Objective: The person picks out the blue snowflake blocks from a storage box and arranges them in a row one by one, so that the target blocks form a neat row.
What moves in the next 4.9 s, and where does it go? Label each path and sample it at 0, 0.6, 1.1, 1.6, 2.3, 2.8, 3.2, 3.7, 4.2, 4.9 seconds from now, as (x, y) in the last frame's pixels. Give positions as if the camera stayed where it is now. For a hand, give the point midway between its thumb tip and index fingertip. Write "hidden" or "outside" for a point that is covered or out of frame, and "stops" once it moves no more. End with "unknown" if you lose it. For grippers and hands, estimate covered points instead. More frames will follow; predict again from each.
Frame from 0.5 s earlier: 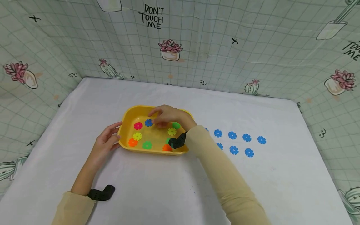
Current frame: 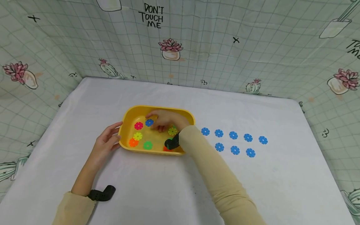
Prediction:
blue snowflake block: (150, 123) (150, 124) (153, 126) (153, 126) (154, 126) (155, 127) (157, 125) (172, 126) (202, 131) (242, 141)
right hand: (150, 123) (151, 124) (154, 127) (154, 127) (156, 126) (158, 126) (162, 124) (178, 125) (208, 131) (248, 142)

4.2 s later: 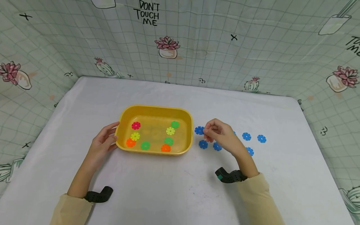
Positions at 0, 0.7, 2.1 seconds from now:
blue snowflake block: (200, 131) (240, 140) (266, 153)
right hand: (205, 130) (247, 141) (269, 154)

